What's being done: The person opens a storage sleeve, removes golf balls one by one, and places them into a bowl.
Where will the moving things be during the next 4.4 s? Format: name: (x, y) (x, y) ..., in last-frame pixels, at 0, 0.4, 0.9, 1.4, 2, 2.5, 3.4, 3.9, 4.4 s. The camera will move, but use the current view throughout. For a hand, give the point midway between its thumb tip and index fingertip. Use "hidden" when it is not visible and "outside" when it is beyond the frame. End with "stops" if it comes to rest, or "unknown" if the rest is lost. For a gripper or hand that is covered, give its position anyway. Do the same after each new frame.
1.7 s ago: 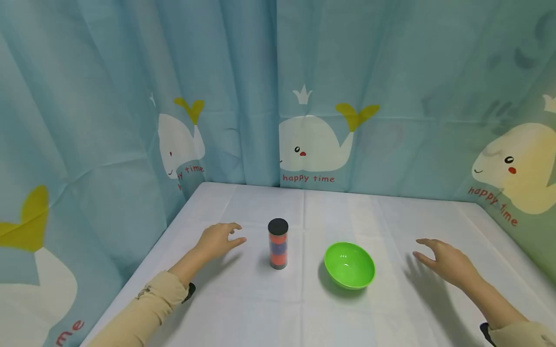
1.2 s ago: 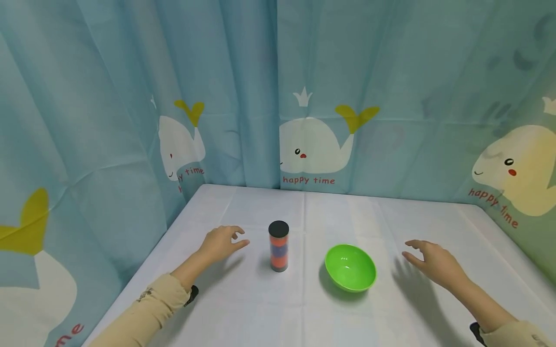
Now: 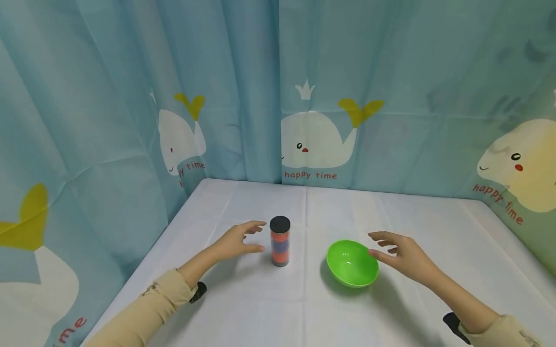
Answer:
clear plastic golf ball sleeve: (280, 245) (280, 245) (280, 245) (280, 245) (283, 246) (291, 243) (300, 247) (299, 251) (299, 254)
black round cap: (280, 224) (280, 224) (280, 224) (279, 224) (285, 224) (300, 223) (319, 231) (325, 243) (326, 246)
orange golf ball: (280, 236) (280, 236) (280, 236) (280, 237) (284, 236) (296, 234) (311, 239) (313, 248) (313, 250)
blue golf ball: (280, 247) (280, 247) (280, 247) (280, 246) (283, 246) (290, 245) (299, 248) (297, 252) (296, 255)
left hand: (265, 237) (271, 234) (279, 241) (282, 246) (286, 246) (293, 243) (305, 249) (307, 255) (307, 258)
right hand: (369, 245) (356, 245) (345, 247) (342, 249) (342, 246) (339, 242) (340, 227) (330, 239) (323, 248)

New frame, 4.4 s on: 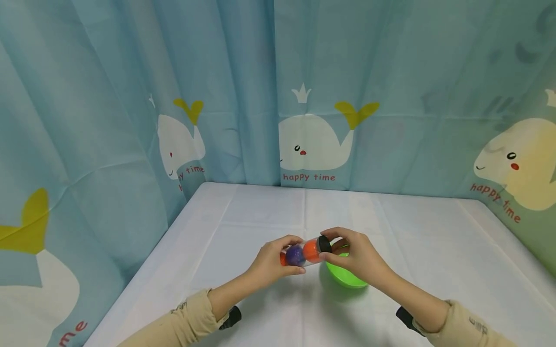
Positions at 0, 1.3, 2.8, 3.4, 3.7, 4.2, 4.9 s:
clear plastic golf ball sleeve: (297, 254) (296, 253) (289, 245) stops
black round cap: (324, 246) (327, 245) (322, 251) (315, 279) (311, 285) (304, 292) (301, 294)
orange golf ball: (311, 251) (311, 249) (296, 240) (293, 238) stops
blue golf ball: (295, 255) (293, 254) (283, 249) stops
left hand: (305, 258) (307, 256) (293, 248) stops
right hand: (320, 248) (323, 249) (318, 253) (314, 279) (310, 286) (302, 294) (299, 296)

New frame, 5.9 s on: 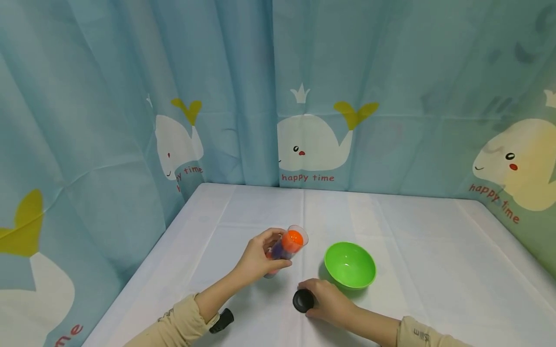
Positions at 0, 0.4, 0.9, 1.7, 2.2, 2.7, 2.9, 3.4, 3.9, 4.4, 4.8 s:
clear plastic golf ball sleeve: (285, 247) (286, 246) (284, 246) (283, 245) (285, 243) (286, 244) (285, 244) (282, 244) (279, 241) (277, 235) (278, 235)
orange golf ball: (293, 241) (294, 240) (292, 241) (292, 239) (295, 238) (300, 240) (300, 241) (301, 246) (300, 245) (317, 248) (318, 247)
blue golf ball: (281, 252) (282, 250) (280, 250) (279, 248) (279, 246) (281, 245) (281, 245) (281, 245) (280, 243) (295, 240) (295, 239)
right hand: (304, 304) (302, 301) (301, 291) (305, 275) (310, 261) (314, 250) (316, 246) (318, 244) stops

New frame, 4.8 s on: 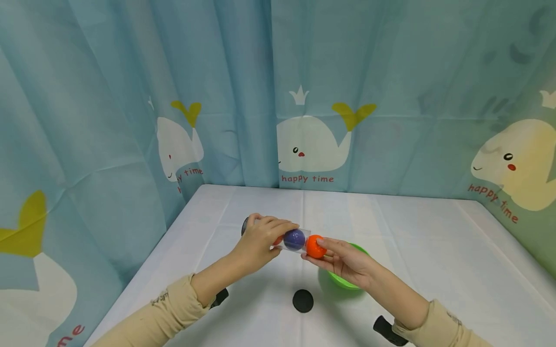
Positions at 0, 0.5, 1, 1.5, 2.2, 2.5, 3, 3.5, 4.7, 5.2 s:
orange golf ball: (316, 247) (318, 246) (317, 248) (323, 249) (332, 254) (333, 255) (337, 255) (341, 258) (340, 269) (340, 269)
blue golf ball: (294, 239) (281, 239) (277, 242) (275, 241) (271, 241) (271, 241) (272, 241) (275, 243) stops
right hand: (315, 241) (316, 241) (315, 242) (319, 245) (327, 250) (327, 252) (329, 257) (335, 261) (336, 274) (335, 272)

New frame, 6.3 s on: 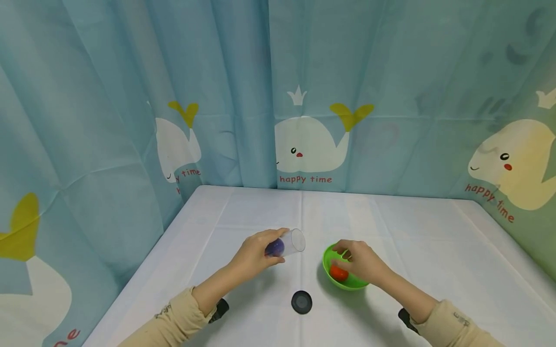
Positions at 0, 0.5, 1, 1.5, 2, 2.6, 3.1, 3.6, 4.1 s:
blue golf ball: (275, 247) (275, 247) (275, 247) (275, 247) (278, 249) (280, 251) (286, 250) (285, 247) (307, 248)
left hand: (286, 246) (287, 246) (287, 245) (288, 246) (291, 248) (294, 251) (298, 250) (294, 246) (292, 242)
right hand: (332, 259) (333, 251) (333, 245) (330, 243) (325, 245) (317, 248) stops

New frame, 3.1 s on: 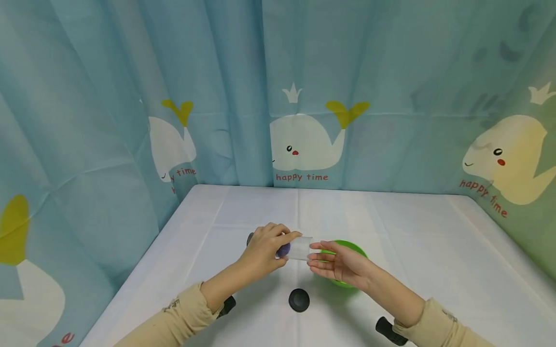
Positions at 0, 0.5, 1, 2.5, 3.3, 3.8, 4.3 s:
clear plastic golf ball sleeve: (281, 246) (277, 241) (277, 237) (273, 241) (264, 244) (261, 243) (257, 244)
blue golf ball: (282, 249) (282, 245) (304, 246) (314, 250) (322, 254) (328, 253) (335, 250)
left hand: (294, 248) (291, 244) (289, 240) (288, 243) (277, 245) (273, 245) (270, 243)
right hand: (314, 245) (312, 246) (312, 244) (315, 247) (323, 251) (327, 250) (334, 246)

